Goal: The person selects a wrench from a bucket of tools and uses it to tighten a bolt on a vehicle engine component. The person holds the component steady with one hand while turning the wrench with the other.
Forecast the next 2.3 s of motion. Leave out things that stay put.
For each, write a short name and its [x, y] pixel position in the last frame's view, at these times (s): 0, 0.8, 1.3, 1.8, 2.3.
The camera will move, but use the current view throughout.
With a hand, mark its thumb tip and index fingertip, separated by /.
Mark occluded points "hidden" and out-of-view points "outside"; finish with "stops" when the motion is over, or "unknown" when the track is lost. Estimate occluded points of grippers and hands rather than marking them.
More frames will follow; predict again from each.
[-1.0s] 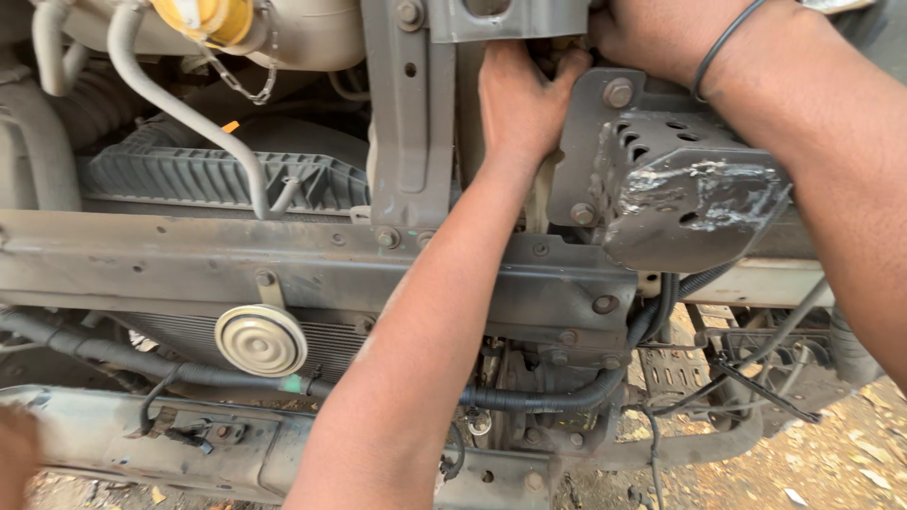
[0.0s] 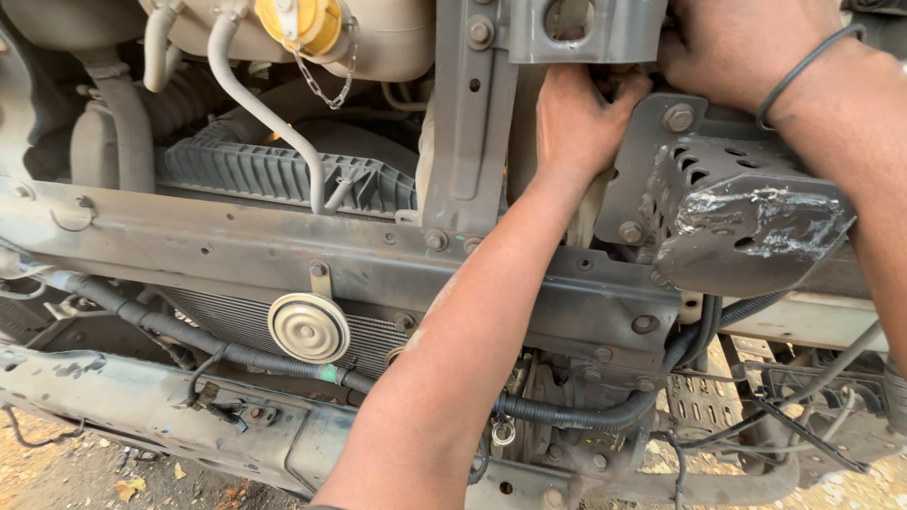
right hand: [657, 38]/[668, 14] [664, 37]/[669, 16] [659, 38]/[671, 15] [654, 47]/[660, 9] [650, 51]/[650, 10]

